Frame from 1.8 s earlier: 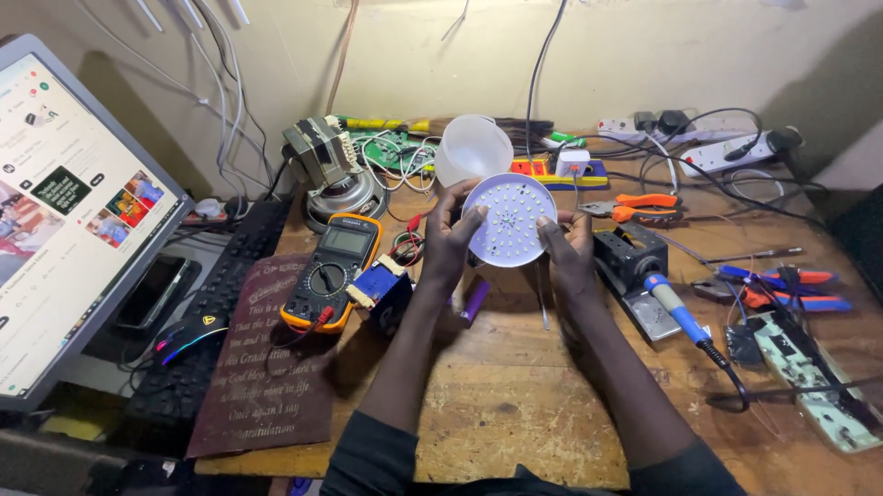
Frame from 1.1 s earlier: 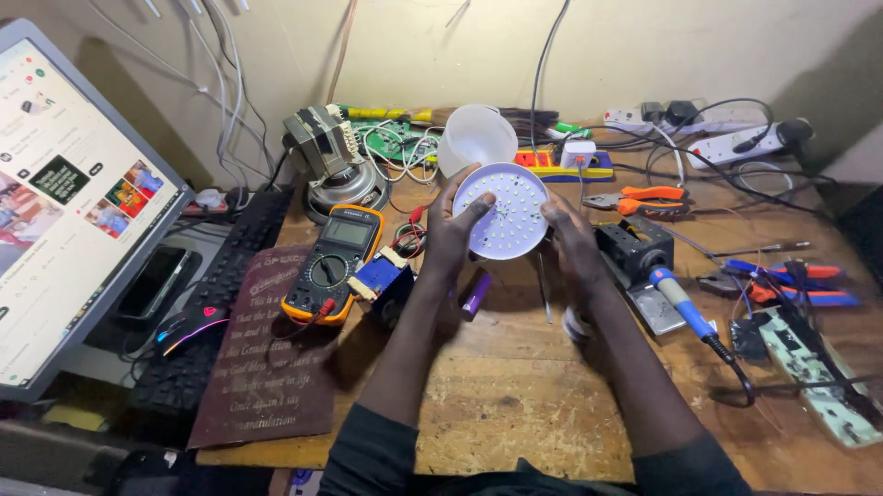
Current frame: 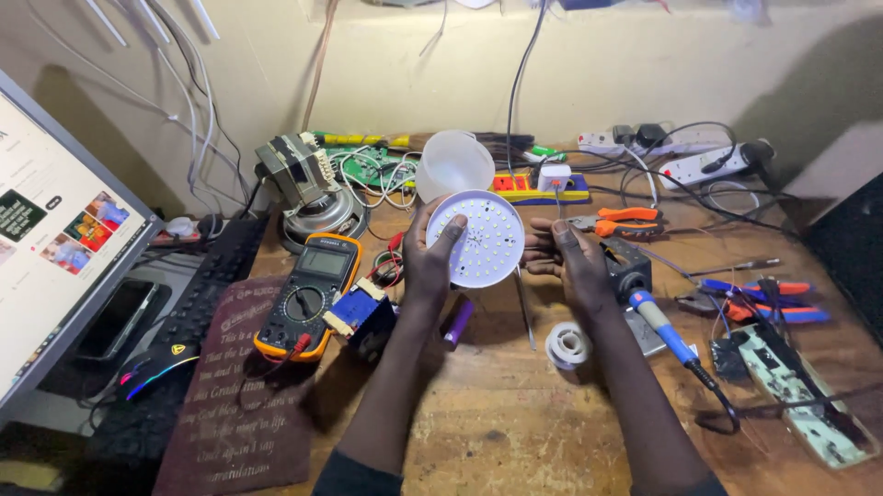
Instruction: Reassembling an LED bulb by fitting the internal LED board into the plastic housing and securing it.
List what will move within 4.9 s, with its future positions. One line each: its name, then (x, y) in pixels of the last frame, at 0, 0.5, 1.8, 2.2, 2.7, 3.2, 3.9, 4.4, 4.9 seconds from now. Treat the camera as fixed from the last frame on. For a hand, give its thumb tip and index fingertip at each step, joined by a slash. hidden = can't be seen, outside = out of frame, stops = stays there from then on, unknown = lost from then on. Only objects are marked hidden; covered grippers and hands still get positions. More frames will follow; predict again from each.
white LED bulb housing with LED board: (475, 238) (455, 227) (504, 264) (513, 271) (484, 257) (467, 243) (455, 240) (457, 237) (463, 232)
screwdriver with translucent yellow handle: hidden hidden hidden hidden hidden (609, 183) (351, 189) (347, 171) (304, 207)
left hand: (464, 219)/(454, 197) (422, 213)/(426, 205) (493, 237)/(487, 218) (496, 242)/(502, 231) (453, 239)/(464, 221) (425, 229)/(429, 211) (414, 223)/(415, 211) (414, 225)/(418, 209) (417, 223)/(420, 219)
right hand: (559, 224)/(536, 221) (580, 226)/(556, 216) (603, 243)/(593, 220) (711, 201)/(699, 185) (567, 266)/(565, 244) (601, 190)/(629, 182) (351, 188)/(362, 182) (350, 176)/(365, 167) (308, 207)/(304, 197)

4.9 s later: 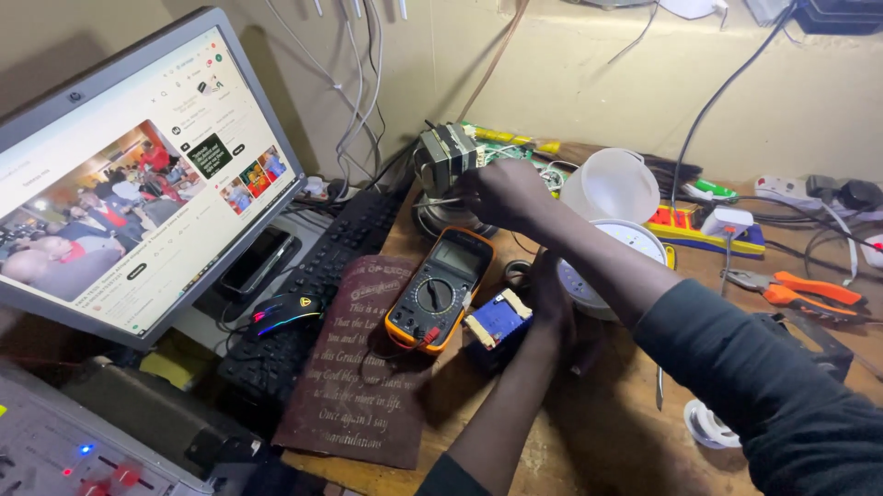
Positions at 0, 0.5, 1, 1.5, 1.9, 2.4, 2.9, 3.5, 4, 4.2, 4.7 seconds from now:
white LED bulb housing with LED board: (617, 262) (608, 268) (637, 285) (630, 285) stops
screwdriver with translucent yellow handle: (462, 200) (499, 173) (691, 207) (718, 261) (721, 286) (723, 268) (706, 259) (700, 270) (701, 269) (694, 274) (690, 280)
left hand: (569, 240)/(569, 236) (570, 247)/(562, 229) (597, 260)/(610, 236) (589, 256)/(601, 235) (582, 254)/(598, 235) (584, 255)/(605, 238) stops
right hand: (468, 202)/(464, 190) (483, 193)/(494, 177) (661, 244)/(660, 238) (674, 294)/(663, 279) (677, 315)/(666, 300) (686, 293)/(680, 281) (682, 271)/(671, 260) (677, 269)/(676, 259) (680, 264)/(673, 257) (679, 273)/(672, 260) (672, 277)/(678, 267)

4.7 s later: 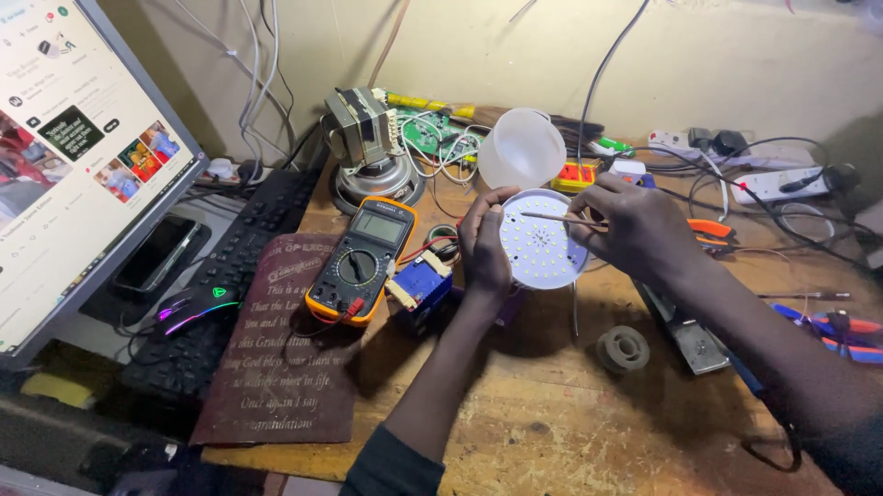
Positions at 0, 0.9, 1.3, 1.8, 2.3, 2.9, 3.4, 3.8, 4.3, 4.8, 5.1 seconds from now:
white LED bulb housing with LED board: (542, 240) (540, 243) (540, 223) (537, 221) (531, 221) (542, 245) (551, 245) stops
screwdriver with translucent yellow handle: (590, 223) (442, 149) (363, 160) (364, 146) (363, 151) (525, 172) (547, 240) (550, 245) (545, 251) (536, 264) (538, 263)
left hand: (500, 212)/(518, 192) (493, 216)/(504, 201) (454, 217)/(466, 203) (464, 219)/(472, 204) (479, 209)/(483, 192) (503, 206)/(515, 189) (520, 196)/(532, 187) (524, 201)/(543, 196) stops
right hand: (575, 223)/(579, 213) (432, 161)/(439, 150) (370, 167)/(385, 159) (363, 162)/(376, 158) (361, 161)/(375, 161) (506, 207)/(506, 203) (531, 259)/(526, 249) (535, 266)/(534, 258) (524, 266)/(537, 259) (531, 276)/(528, 262) (537, 274)/(525, 255)

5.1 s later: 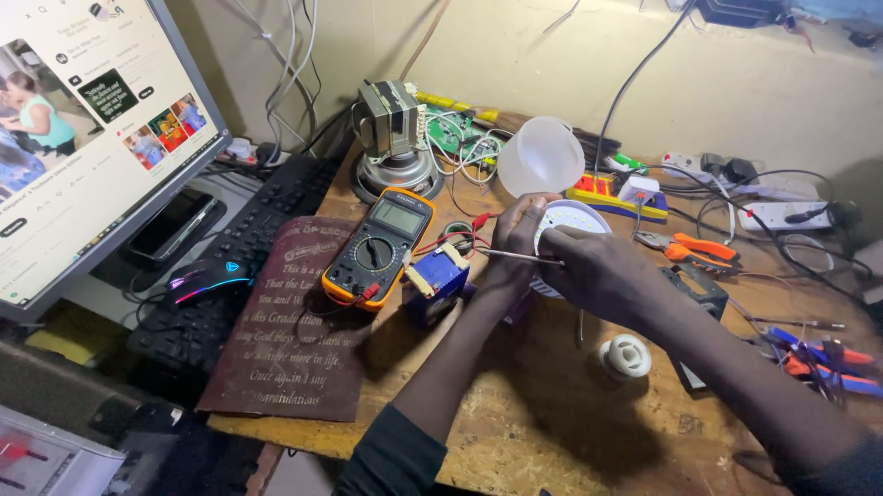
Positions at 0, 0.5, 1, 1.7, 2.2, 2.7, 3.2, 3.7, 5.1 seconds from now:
screwdriver with translucent yellow handle: (555, 262) (566, 255) (562, 256) (544, 258) (569, 260) (636, 227) (647, 211) (615, 210) (626, 229)
left hand: (544, 199)/(564, 198) (549, 198)/(568, 195) (550, 198)/(567, 196) (544, 200)/(563, 196) (553, 200)/(570, 198) (522, 197)/(542, 194) (522, 195)/(543, 195) (519, 196)/(540, 196) (528, 200)/(549, 202)
right hand: (552, 272)/(542, 254) (556, 262)/(550, 248) (545, 266)/(545, 255) (542, 271)/(539, 256) (560, 269)/(560, 251) (649, 251)/(644, 219) (659, 200)/(694, 165) (622, 201)/(650, 167) (624, 208)/(639, 186)

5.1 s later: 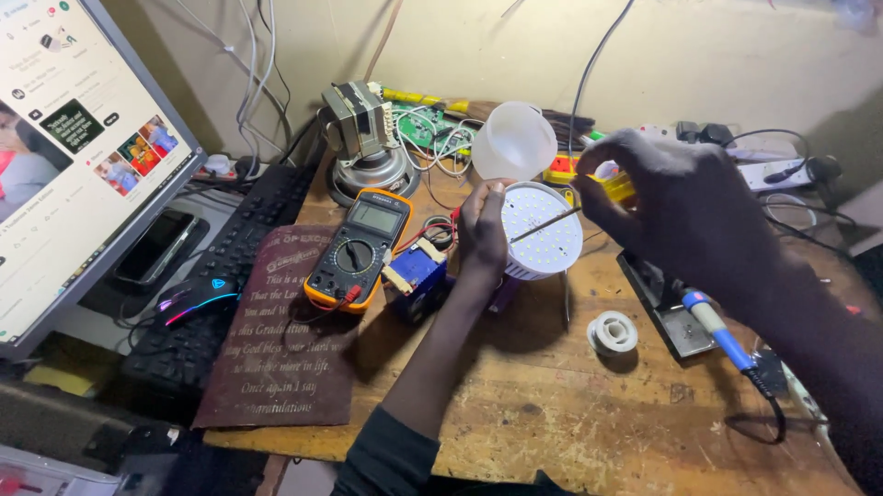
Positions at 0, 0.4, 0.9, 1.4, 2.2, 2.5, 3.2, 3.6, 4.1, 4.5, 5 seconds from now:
white LED bulb housing with LED board: (538, 230) (543, 230) (555, 251) (554, 252) (552, 252) (553, 251) (555, 251) stops
screwdriver with translucent yellow handle: (582, 207) (594, 216) (646, 278) (601, 296) (597, 298) (613, 294) (637, 305) (630, 293) (627, 310) (637, 299) (625, 293)
left hand: (496, 188)/(517, 187) (507, 184)/(528, 186) (560, 201)/(562, 205) (553, 198)/(573, 201) (546, 198)/(566, 200) (546, 199)/(566, 201) (548, 202)/(566, 203) (544, 204)/(563, 205) stops
right hand: (578, 186)/(590, 163) (606, 237)/(607, 201) (669, 284)/(666, 288) (604, 301)/(614, 310) (595, 298)/(591, 320) (610, 303)/(615, 292) (628, 323)/(633, 288) (642, 311)/(635, 300) (628, 294)/(623, 305) (634, 310)/(645, 303) (625, 285)/(626, 305)

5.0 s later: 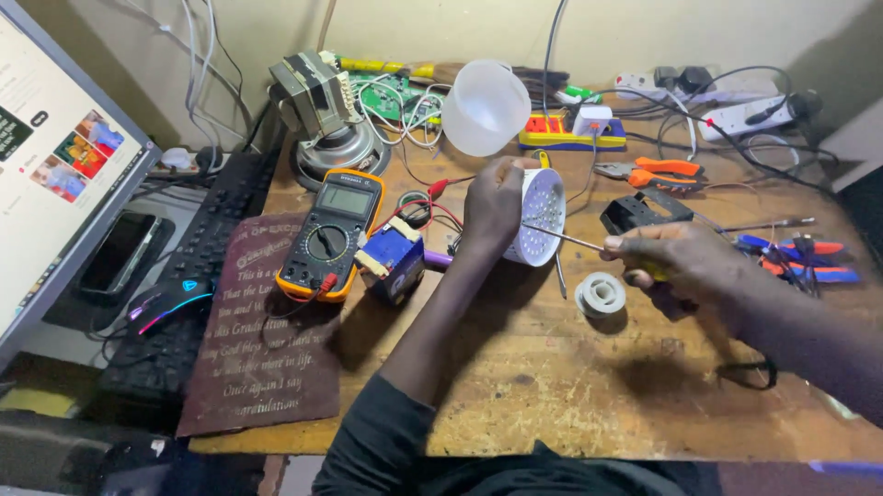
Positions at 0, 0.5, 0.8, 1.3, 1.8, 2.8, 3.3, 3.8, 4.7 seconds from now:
right hand: (607, 241)/(609, 261) (616, 252)/(619, 240) (603, 256)/(591, 286) (617, 250)/(616, 243) (604, 251)/(597, 271) (615, 251)/(621, 244) (607, 248)/(599, 268) (602, 250)/(608, 258) (596, 253)/(607, 254)

